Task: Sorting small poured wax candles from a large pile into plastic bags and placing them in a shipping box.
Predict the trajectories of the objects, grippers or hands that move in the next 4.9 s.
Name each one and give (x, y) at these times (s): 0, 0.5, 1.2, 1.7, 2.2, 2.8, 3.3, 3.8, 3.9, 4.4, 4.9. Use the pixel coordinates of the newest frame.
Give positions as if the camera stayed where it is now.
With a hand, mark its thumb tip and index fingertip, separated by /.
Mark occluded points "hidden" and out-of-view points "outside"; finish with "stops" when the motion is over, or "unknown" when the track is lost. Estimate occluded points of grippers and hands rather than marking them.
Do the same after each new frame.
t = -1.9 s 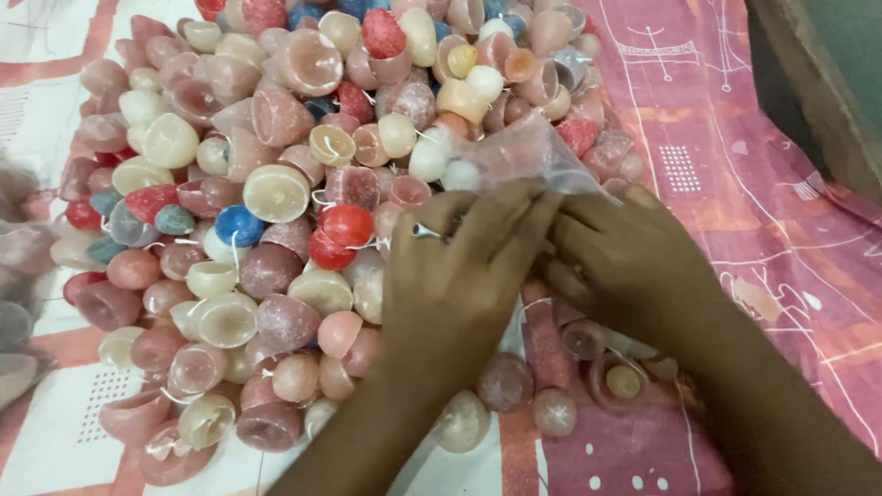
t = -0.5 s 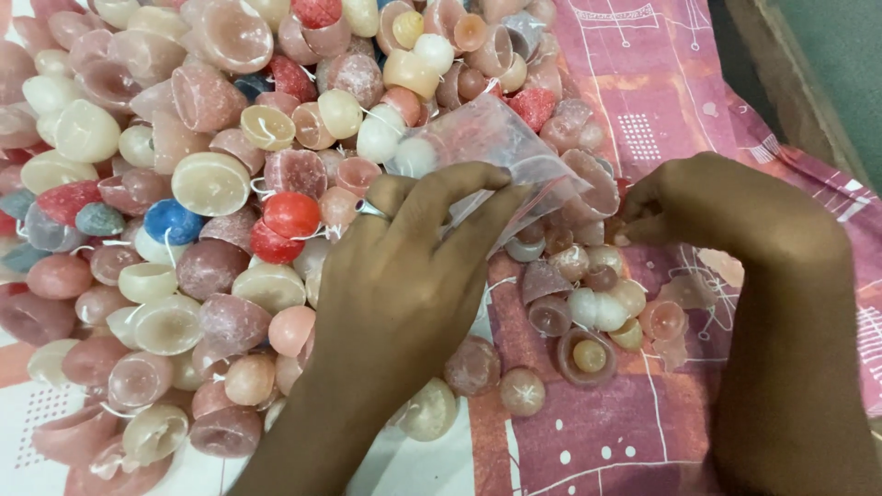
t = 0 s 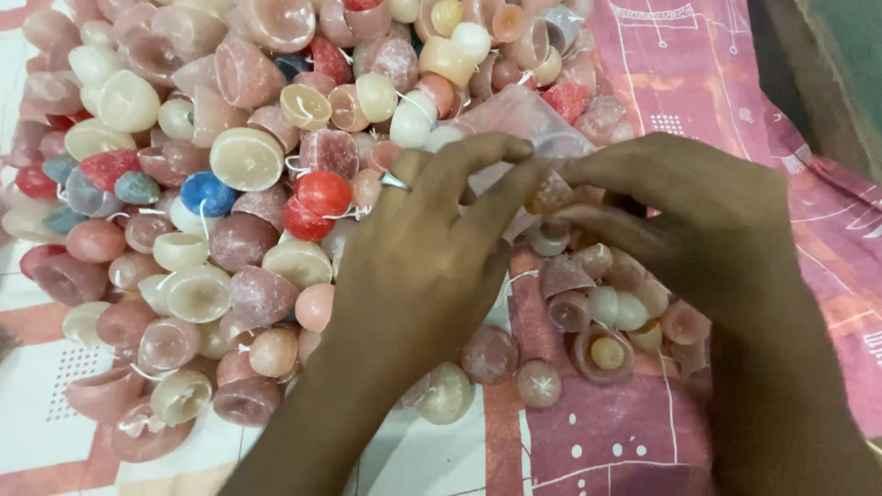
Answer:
small clear zip bag: (521, 138) (539, 160) (569, 207) (587, 238) (599, 285) (599, 290) (608, 296) (607, 271) (610, 274) (613, 289) (609, 302)
small yellow cup candle: (646, 335) (646, 335) (646, 335) hidden hidden hidden hidden (576, 266) (574, 256) hidden hidden
left hand: (501, 235)/(536, 172) (496, 236)/(536, 170) (520, 279)/(570, 231) (508, 301)/(588, 231) (520, 309)/(582, 239) (520, 306)/(581, 251) (531, 333)/(595, 261) (526, 291)/(579, 225) (528, 292)/(582, 226) (527, 317)/(600, 251) (533, 342)/(602, 272)
right hand: (567, 209)/(578, 166) (674, 241)/(653, 230) (638, 289)/(645, 256) (651, 322)/(644, 255) (694, 351)/(693, 319) (659, 373)/(666, 344) unknown

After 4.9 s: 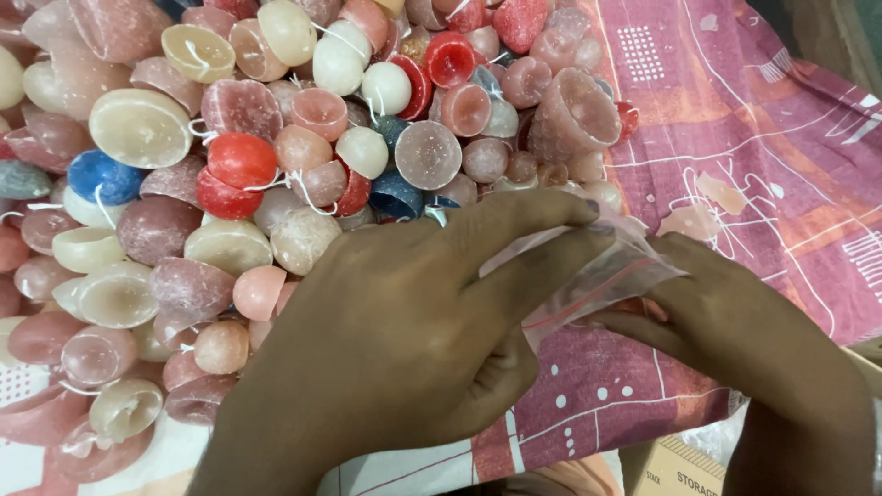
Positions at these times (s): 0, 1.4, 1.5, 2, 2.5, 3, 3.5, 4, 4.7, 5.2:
small clear zip bag: (595, 273) (590, 291) (591, 291) (568, 190) (509, 182) (520, 183) (494, 194) (521, 178) (519, 209) (514, 103)
left hand: (508, 326)/(585, 238) (518, 332)/(590, 239) (524, 335)/(591, 237) (507, 196)/(460, 92) (483, 172)/(467, 114) (476, 157)/(466, 123) (501, 182)/(481, 140) (493, 174)/(462, 134) (487, 178)/(470, 164) (438, 161)/(447, 142)
right hand: (598, 331)/(591, 287) (631, 360)/(641, 299) (632, 367)/(650, 309) (661, 148)/(679, 74) (560, 132)/(590, 71) (559, 116)/(604, 56) (554, 134)/(556, 115) (613, 102)/(609, 110) (602, 131)/(587, 129) (614, 72)/(575, 127)

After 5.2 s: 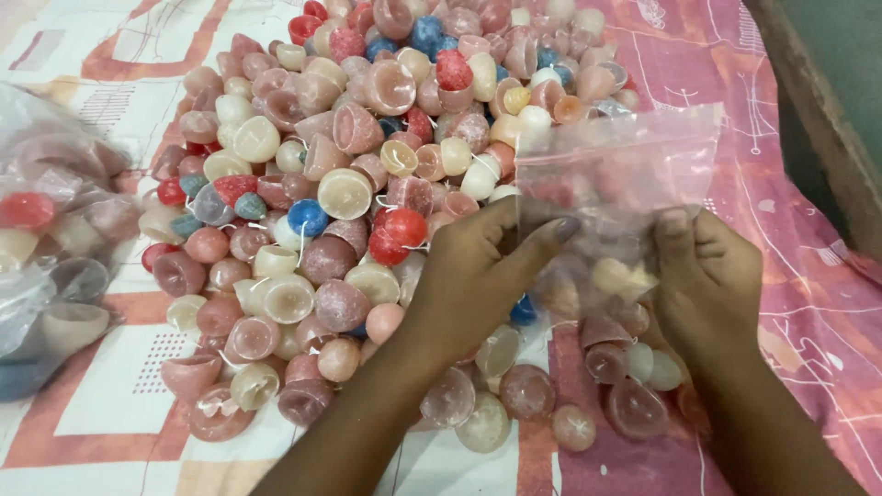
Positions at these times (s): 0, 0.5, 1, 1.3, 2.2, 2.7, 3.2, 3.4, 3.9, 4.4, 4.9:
small clear zip bag: (613, 214) (383, 126) outside outside outside stops
bunch of red, cream and teal candles: hidden hidden hidden hidden (169, 210) (169, 210) (169, 210) (169, 210) (174, 199) stops
left hand: (565, 235)/(567, 228) (342, 156)/(357, 141) outside outside (208, 165)/(160, 137) (199, 141)/(177, 132) (424, 199)/(410, 129) (484, 192)/(472, 96) (175, 174)/(157, 139) (192, 183)/(179, 168) (189, 188)/(182, 193)
right hand: (674, 214)/(644, 243) (704, 230)/(660, 221) (664, 249)/(632, 248) (663, 265)/(632, 256) (650, 268)/(621, 262) (629, 272)/(608, 270) (617, 276)/(602, 270) (612, 280)/(602, 273) (600, 290)/(591, 280) (588, 288)/(580, 278) (585, 287)/(582, 280)

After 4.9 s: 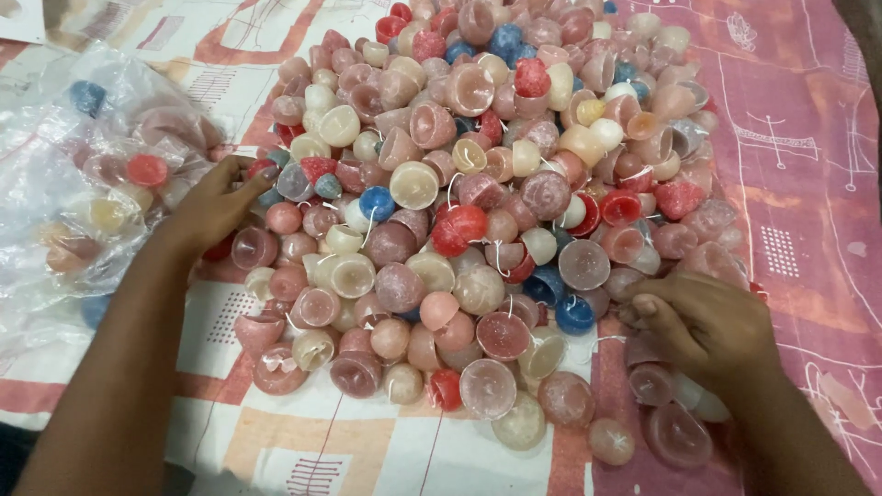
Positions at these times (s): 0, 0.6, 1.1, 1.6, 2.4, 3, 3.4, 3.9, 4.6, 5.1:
bunch of red, cream and teal candles: (259, 179) (253, 183) (253, 193) (358, 162) (523, 161) stops
round pink candle with attached candles: (284, 218) (284, 218) (284, 218) (284, 218) (284, 218) (284, 218) (278, 216) (238, 203) hidden hidden
left hand: (271, 173)/(263, 177) (275, 173)/(257, 184) (274, 190)/(268, 190) (393, 144)/(374, 145) (594, 201)/(581, 158) (252, 246)/(244, 208) (289, 240)/(266, 208) (268, 223)/(240, 189) (605, 304)/(643, 223) (572, 351)/(611, 271)
right hand: (638, 298)/(635, 292) (635, 295)/(635, 289) (635, 303)/(634, 289) (632, 303)/(631, 292) (630, 305)/(626, 300) (606, 322)/(607, 307) (607, 318)/(606, 303) (605, 315)/(604, 302) (618, 297)/(624, 245) (620, 288)/(623, 271)

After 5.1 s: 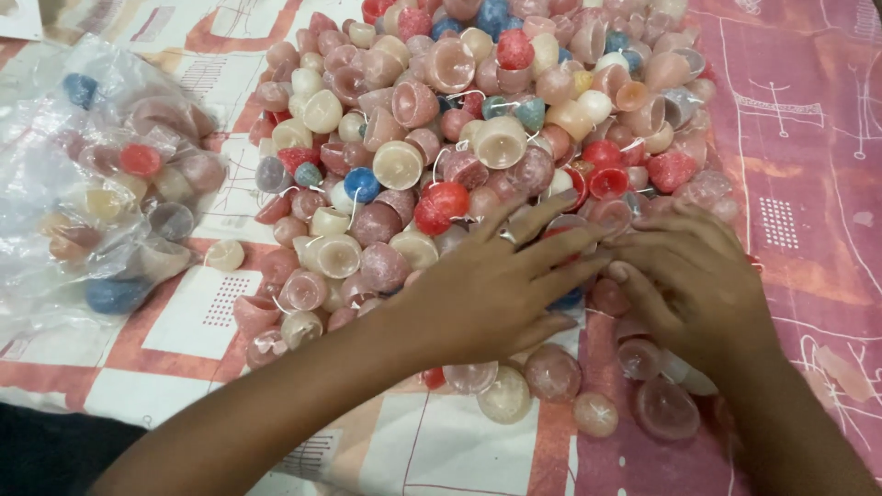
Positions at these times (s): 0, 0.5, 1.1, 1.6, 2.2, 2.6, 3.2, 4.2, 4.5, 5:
mauve and cream candle pair: hidden hidden (277, 273) (266, 276) (245, 226) (364, 272) (532, 337) stops
left hand: (561, 331)/(599, 249) (250, 241)/(254, 214) (306, 290)/(277, 246) (284, 279)/(282, 250) (247, 228)/(239, 190) (551, 331)/(591, 290) (474, 236)/(517, 213) (348, 352)/(298, 274) (353, 341)/(311, 273) (338, 319)/(312, 279)
right hand: (613, 267)/(617, 250) (595, 277)/(595, 268) (591, 280)/(591, 271) (583, 280)/(584, 271) (448, 417)/(428, 402) (451, 470)/(433, 459) (460, 473)/(446, 462) (464, 459)/(442, 437) (456, 459)/(442, 441) (448, 462)/(441, 443)

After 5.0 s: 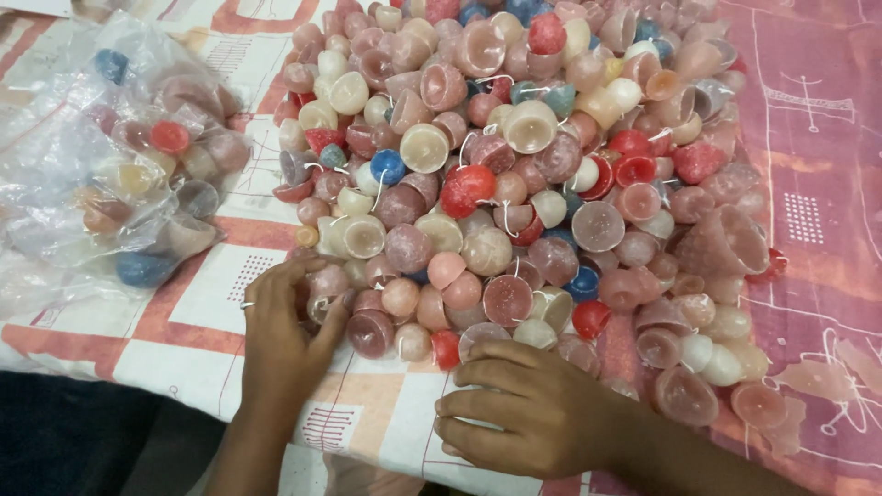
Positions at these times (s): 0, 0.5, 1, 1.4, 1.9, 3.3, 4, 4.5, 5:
bunch of pale pink candles: (327, 289) (298, 281) (311, 292) (274, 292) (365, 182) hidden hidden hidden hidden
pair of round pink candles: hidden hidden hidden hidden hidden hidden (304, 80) (293, 85) (279, 62)
left hand: (347, 304)/(322, 263) (324, 279)/(291, 257) (346, 295)/(301, 268) (306, 283)/(262, 270) (408, 178)/(358, 158) outside (316, 79)/(298, 55) (307, 94)/(282, 73) (271, 48)/(278, 37)
right hand: (457, 447)/(450, 428) (462, 430)/(454, 416) (470, 428)/(467, 414) (468, 421)/(467, 405) (481, 416)/(465, 405) (469, 356)/(459, 303) (461, 348)/(454, 294) (461, 351)/(455, 297) (462, 353)/(461, 303)

